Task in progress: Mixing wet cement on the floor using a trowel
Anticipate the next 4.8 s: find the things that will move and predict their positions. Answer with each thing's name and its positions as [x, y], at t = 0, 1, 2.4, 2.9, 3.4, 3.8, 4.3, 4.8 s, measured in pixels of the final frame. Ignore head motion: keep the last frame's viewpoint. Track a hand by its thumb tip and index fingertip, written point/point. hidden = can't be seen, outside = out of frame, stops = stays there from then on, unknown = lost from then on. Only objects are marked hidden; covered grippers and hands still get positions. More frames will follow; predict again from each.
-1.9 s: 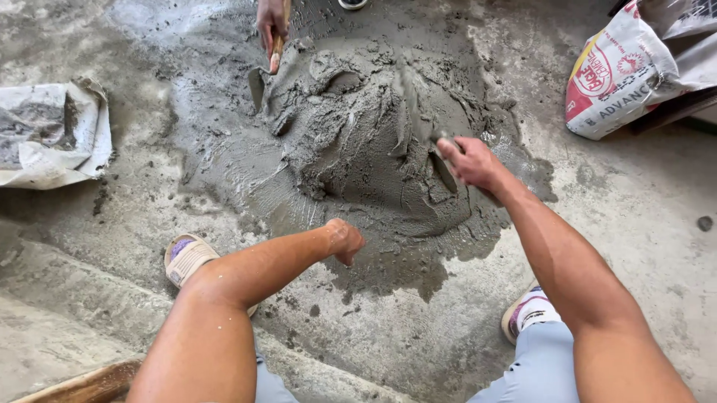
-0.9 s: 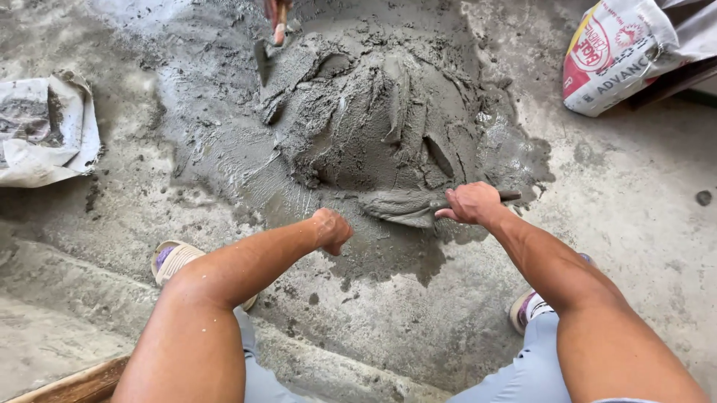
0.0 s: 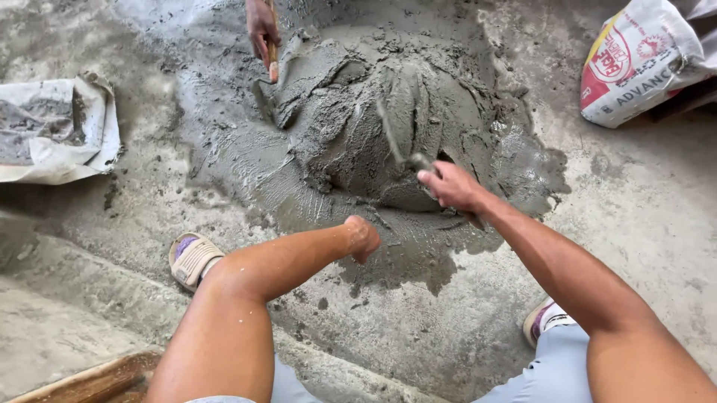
large metal trowel with cement-covered handle: [408, 157] [342, 187] [459, 112] [438, 122] [445, 116] [465, 119] [552, 153] [559, 155]
left hand: [359, 263]/[360, 250] [356, 271]/[362, 256] [347, 262]/[346, 244] [347, 260]/[344, 241] [346, 260]/[345, 242] stops
right hand: [421, 173]/[427, 184] [357, 204]/[362, 195] [467, 147]/[478, 157] [449, 161]/[460, 177] [450, 164]/[463, 160] [461, 166]/[475, 170] [532, 181]/[545, 193] [530, 191]/[550, 199]

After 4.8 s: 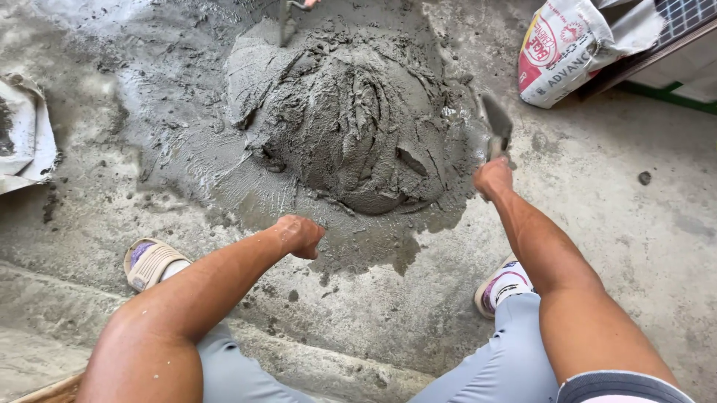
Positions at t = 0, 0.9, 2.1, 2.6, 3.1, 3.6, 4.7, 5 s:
large metal trowel with cement-covered handle: [496, 137] [503, 137] [394, 79] [478, 67] [494, 135] [447, 146] [379, 87] [366, 75]
right hand: [474, 172]/[492, 178] [499, 160]/[507, 171] [427, 115]/[435, 97] [502, 115]/[516, 94] [489, 155]/[493, 167] [436, 177]/[438, 181] [373, 144]/[386, 133] [362, 141]/[373, 120]

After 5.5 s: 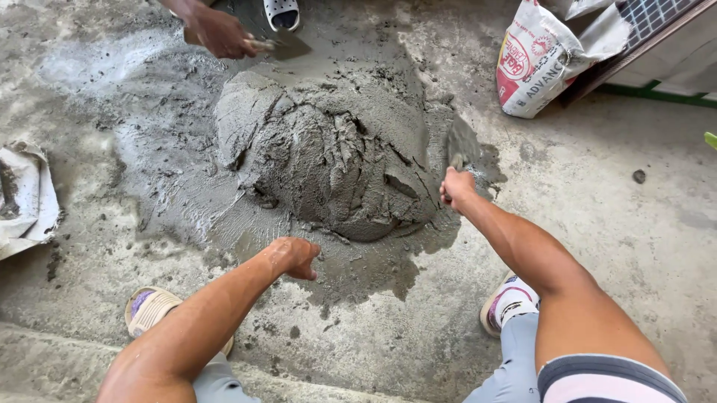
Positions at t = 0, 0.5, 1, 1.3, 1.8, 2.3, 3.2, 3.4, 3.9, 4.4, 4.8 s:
large metal trowel with cement-covered handle: [460, 154] [429, 146] [415, 116] [384, 118] [407, 117] [433, 160] [408, 151] [396, 137] [365, 133] [399, 127] [445, 128]
right hand: [450, 169]/[445, 180] [425, 159]/[420, 171] [406, 154]/[414, 157] [375, 165]/[387, 159] [404, 157]/[409, 155] [428, 171]/[423, 179] [395, 179]/[407, 182] [381, 176]/[391, 175] [354, 192]/[370, 168] [389, 169]/[403, 156] [440, 148]/[435, 156]

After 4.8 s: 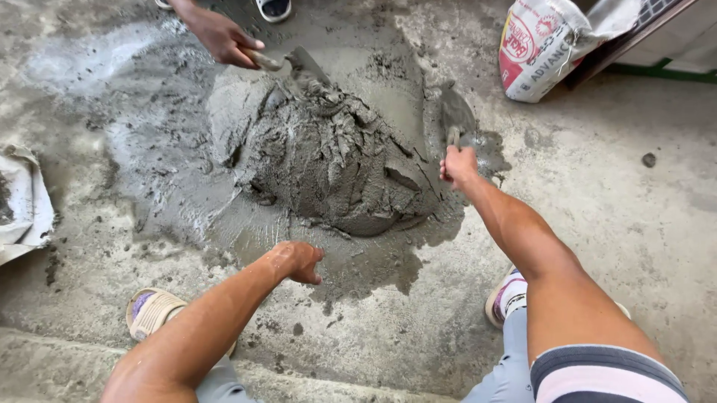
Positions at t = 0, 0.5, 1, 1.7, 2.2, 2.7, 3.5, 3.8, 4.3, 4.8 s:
large metal trowel with cement-covered handle: [455, 125] [483, 122] [475, 118] [437, 110] [427, 106] [397, 105] [389, 109] [373, 114] [373, 122] [461, 127]
right hand: [450, 147]/[444, 155] [479, 135]/[477, 141] [473, 139]/[480, 140] [441, 133]/[450, 126] [423, 143]/[432, 129] [391, 154]/[384, 148] [368, 160]/[390, 154] [356, 181]/[374, 168] [352, 180]/[364, 169] [457, 136]/[448, 153]

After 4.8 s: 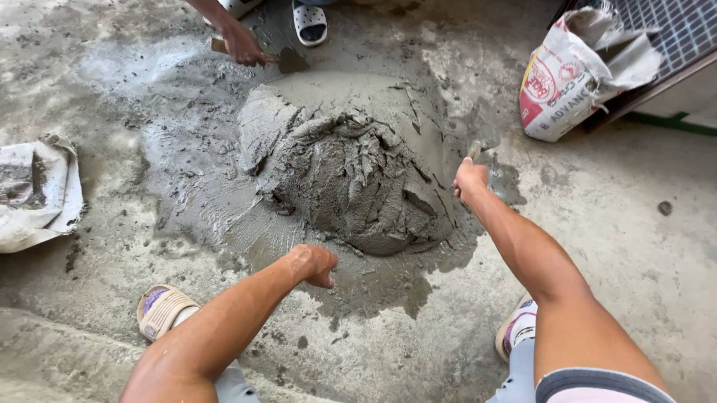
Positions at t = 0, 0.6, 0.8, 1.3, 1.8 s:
large metal trowel with cement-covered handle: [474, 150] [444, 158] [447, 154] [432, 147] [407, 138]
right hand: [469, 159]/[459, 174] [441, 173]/[441, 185] [439, 178]/[453, 183] [412, 183]/[430, 181] [389, 189]/[401, 183]

